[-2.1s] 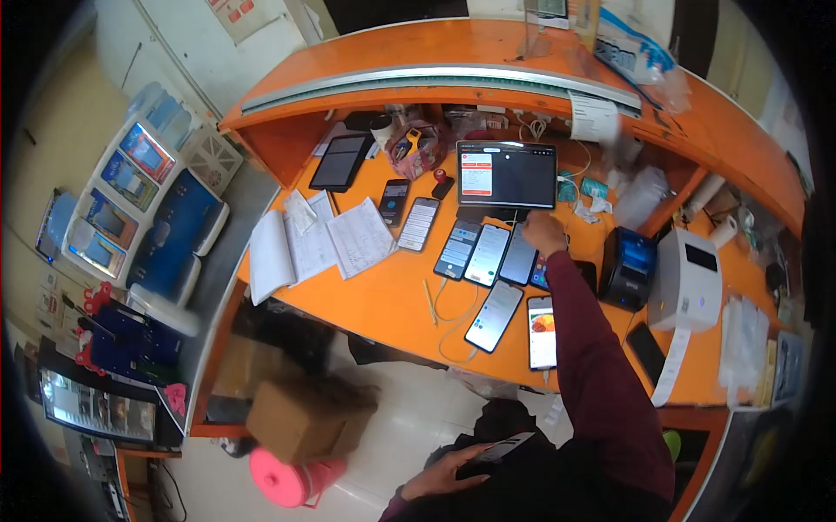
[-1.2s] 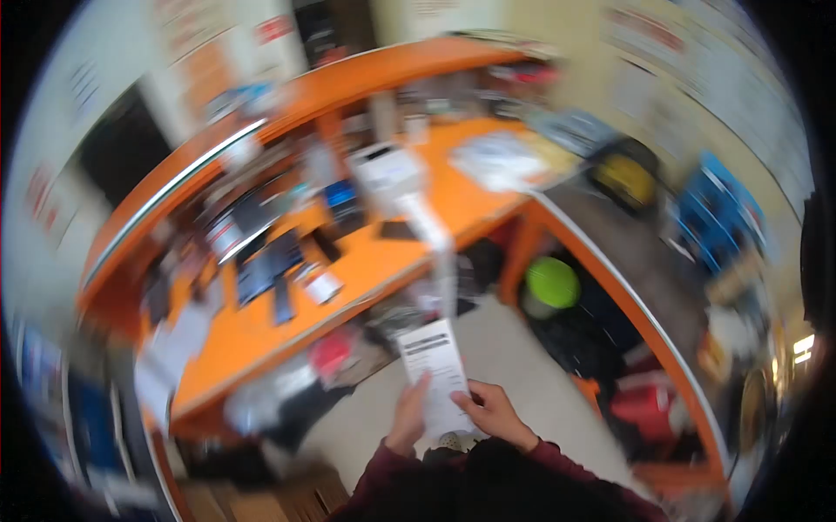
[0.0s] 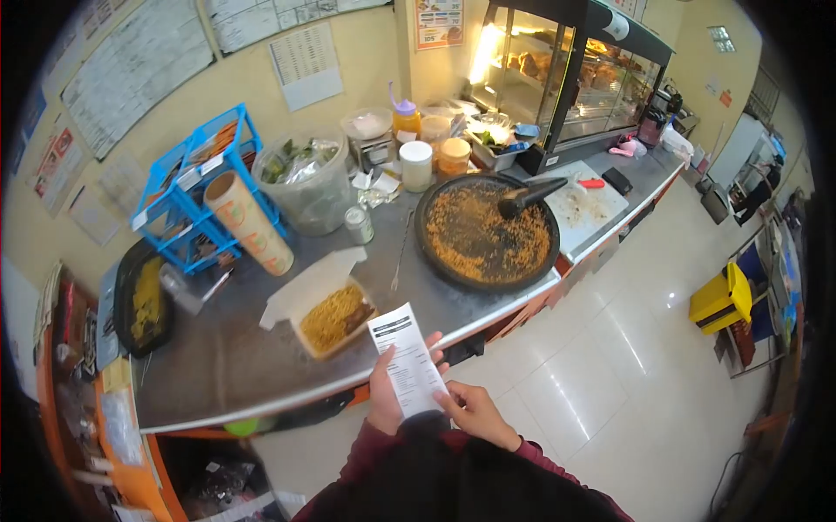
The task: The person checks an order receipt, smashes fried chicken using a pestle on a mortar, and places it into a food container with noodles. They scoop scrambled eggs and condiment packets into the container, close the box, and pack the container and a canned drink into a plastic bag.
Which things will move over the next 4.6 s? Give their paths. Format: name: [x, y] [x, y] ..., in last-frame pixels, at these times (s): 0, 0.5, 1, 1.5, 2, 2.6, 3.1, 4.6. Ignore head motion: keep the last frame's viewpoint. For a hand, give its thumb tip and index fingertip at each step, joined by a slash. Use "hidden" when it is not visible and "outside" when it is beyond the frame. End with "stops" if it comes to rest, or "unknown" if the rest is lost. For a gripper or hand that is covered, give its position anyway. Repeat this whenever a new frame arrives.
white paper order receipt: [410, 361] [425, 214] [561, 164] [611, 176] [610, 191] [616, 207] [611, 223] [578, 118]
sliding glass door of food warmer: [590, 94] [590, 94] [590, 94] [590, 94] [590, 94] [590, 84] [609, 86] hidden
left hand: [390, 347]/[421, 330] [410, 198]/[431, 191] [574, 167]/[565, 162] [607, 182]/[607, 166] [604, 197]/[607, 184] [618, 209]/[616, 195] [619, 230]/[617, 220] [551, 104]/[572, 95]
right hand: [437, 396]/[441, 404] [557, 248]/[553, 244] [576, 179]/[578, 181] [603, 184]/[589, 178] [599, 169]/[592, 165] [571, 101]/[577, 93] [595, 97]/[598, 96] [572, 85]/[572, 72]

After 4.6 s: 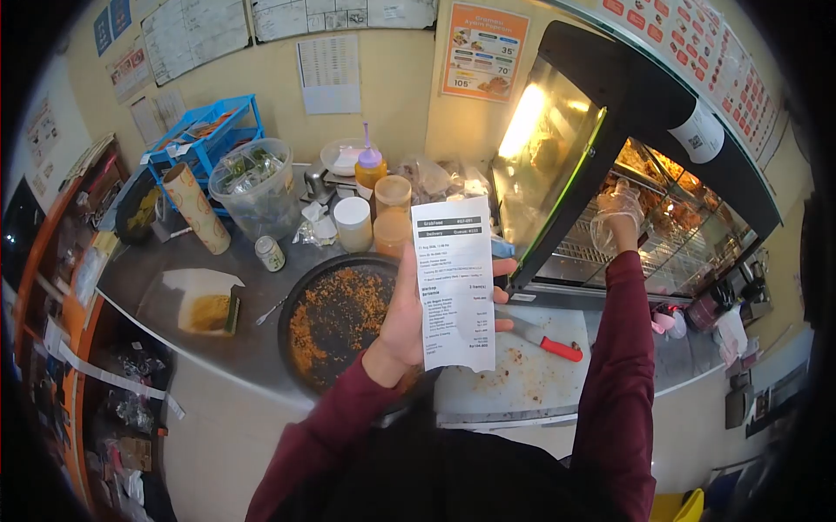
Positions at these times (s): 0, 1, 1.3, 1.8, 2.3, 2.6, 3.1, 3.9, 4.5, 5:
white paper order receipt: [455, 283] [331, 321] [228, 328] [224, 337] [203, 340] [202, 339] [206, 342] [213, 332] stops
black stone pestle: [451, 331] [451, 331] [451, 331] [362, 307] [358, 347] [348, 334] [336, 322] [376, 345] [333, 326] [349, 332]
piece of fried chicken: hidden hidden [348, 341] [330, 342] stops
left hand: [402, 239]/[485, 236] [283, 289]/[352, 277] [190, 316]/[225, 292] [192, 325]/[223, 305] [173, 329]/[201, 309] [174, 328]/[203, 309] [178, 329]/[208, 314] [188, 315]/[220, 303] [191, 310]/[222, 299] [197, 309]/[231, 303]
right hand: [601, 211]/[615, 192] [361, 341]/[362, 324] [371, 345]/[366, 310] [355, 343]/[375, 290] [354, 362]/[386, 331] [344, 357]/[371, 320] [339, 339]/[359, 311] [372, 373]/[386, 349] [340, 340]/[349, 310] [359, 344]/[385, 307]

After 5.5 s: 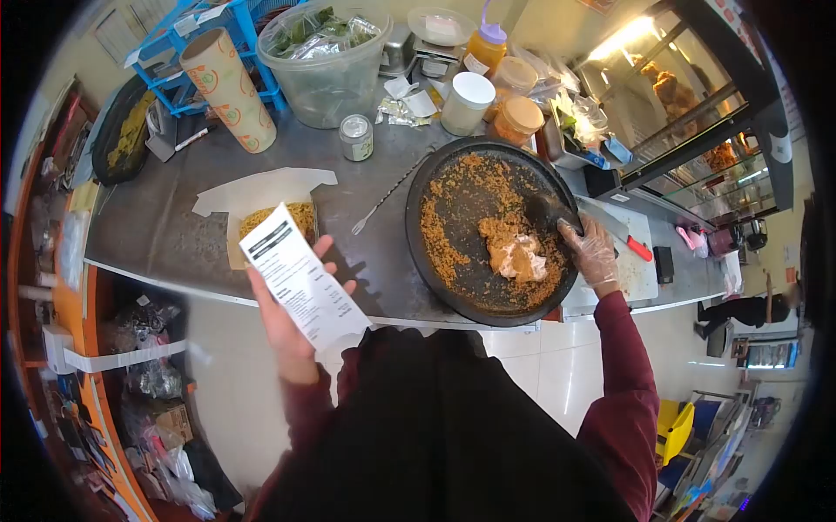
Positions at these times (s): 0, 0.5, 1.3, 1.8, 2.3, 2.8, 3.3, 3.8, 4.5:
white paper order receipt: [303, 278] [282, 280] [213, 339] [223, 349] [223, 366] [223, 367] [222, 371] [202, 357] [198, 348]
black stone pestle: [554, 217] [572, 232] stops
piece of fried chicken: [515, 251] [505, 251] [506, 228] [260, 235] [249, 250] [251, 247] [270, 247] stops
left hand: [250, 269]/[293, 231] [227, 278]/[267, 233] [179, 353]/[188, 311] [193, 361]/[203, 322] [197, 382]/[204, 345] [197, 383]/[203, 345] [196, 390]/[199, 351] [177, 376]/[181, 330] [172, 368]/[180, 316]
right hand: [578, 242]/[562, 221] [526, 283]/[487, 239] [528, 243]/[510, 212] [272, 248]/[243, 229] [256, 245]/[237, 237] [260, 246]/[239, 240] [230, 240]/[211, 237] [228, 239]/[231, 234] [231, 235]/[231, 236]

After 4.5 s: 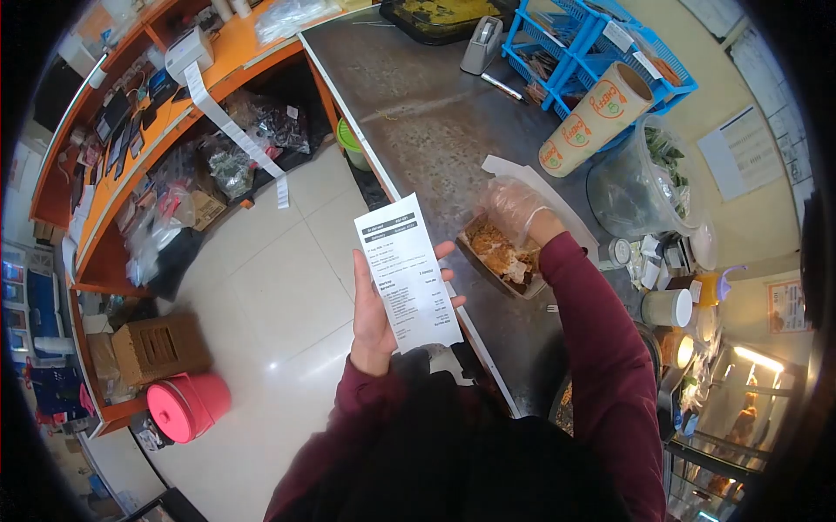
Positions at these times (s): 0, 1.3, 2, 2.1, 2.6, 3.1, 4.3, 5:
white paper order receipt: [408, 274] [506, 305] [700, 440] [704, 463] [697, 508] [703, 459] [705, 521] [270, 311]
left hand: [352, 250]/[421, 230] [410, 235]/[493, 228] [624, 410]/[638, 393] [640, 429]/[651, 417] [672, 483]/[680, 474] [678, 425]/[686, 416] [709, 442]/[713, 447] [252, 247]/[322, 231]
right hand: [493, 211]/[488, 209] [527, 275]/[542, 240] [662, 468]/[652, 416] [660, 487]/[657, 441] outside/[631, 503] [642, 511]/[646, 507] [708, 478]/[711, 474] [542, 278]/[541, 279]

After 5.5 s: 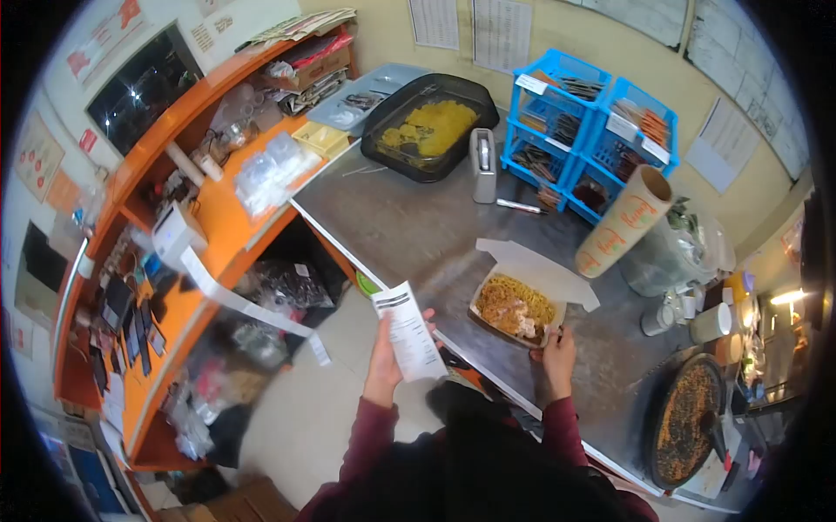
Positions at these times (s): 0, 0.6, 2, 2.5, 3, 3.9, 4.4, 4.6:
white paper order receipt: [409, 333] [413, 228] [404, 225] stops
piece of fried chicken: [509, 313] [459, 237] hidden hidden [451, 222] stops
paper food box with noodles: [517, 307] [469, 237] [461, 216] stops
small dark measuring scoop: hidden [405, 141] [406, 144] [383, 119] [377, 127] [461, 183] [486, 209] [483, 200]
left hand: [383, 312]/[416, 304] [420, 233]/[412, 208] [368, 30]/[383, 29] [365, 127]/[378, 129] [361, 125]/[377, 127] [392, 158]/[401, 159] [407, 177]/[415, 177] [400, 168]/[408, 168]
right hand: [555, 324]/[555, 323] [502, 259]/[507, 254] [423, 154]/[424, 154] [390, 136]/[391, 133] [380, 138]/[382, 138] [460, 206]/[462, 208] [481, 240]/[484, 234] [476, 232]/[479, 226]

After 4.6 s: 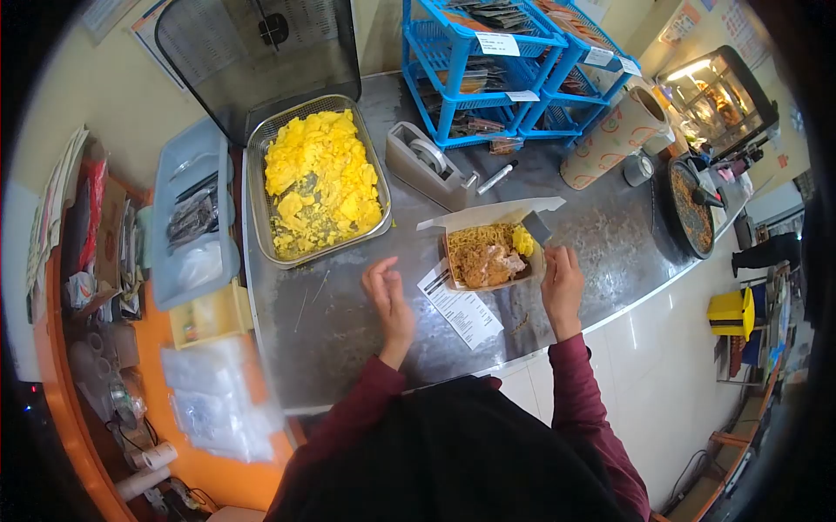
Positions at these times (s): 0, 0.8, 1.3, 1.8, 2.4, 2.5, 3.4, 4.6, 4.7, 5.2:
small dark measuring scoop: [537, 228] [349, 218] [320, 185] [302, 225] [285, 228] [283, 235] [301, 209] [546, 231] [549, 227] [541, 233]
left hand: [393, 273]/[394, 260] [266, 278]/[264, 268] [274, 257]/[271, 251] [272, 257]/[269, 249] [275, 258]/[270, 251] [276, 259]/[271, 254] [276, 263]/[276, 254] [431, 275]/[429, 266] [429, 275]/[428, 266] [419, 276]/[417, 268]
right hand: [549, 260]/[548, 254] [383, 235]/[382, 227] [355, 201]/[344, 191] [336, 240]/[324, 232] [318, 250]/[306, 237] [313, 263]/[303, 249] [332, 206]/[327, 208] [565, 255]/[560, 247] [568, 249]/[564, 242] [565, 257]/[559, 248]

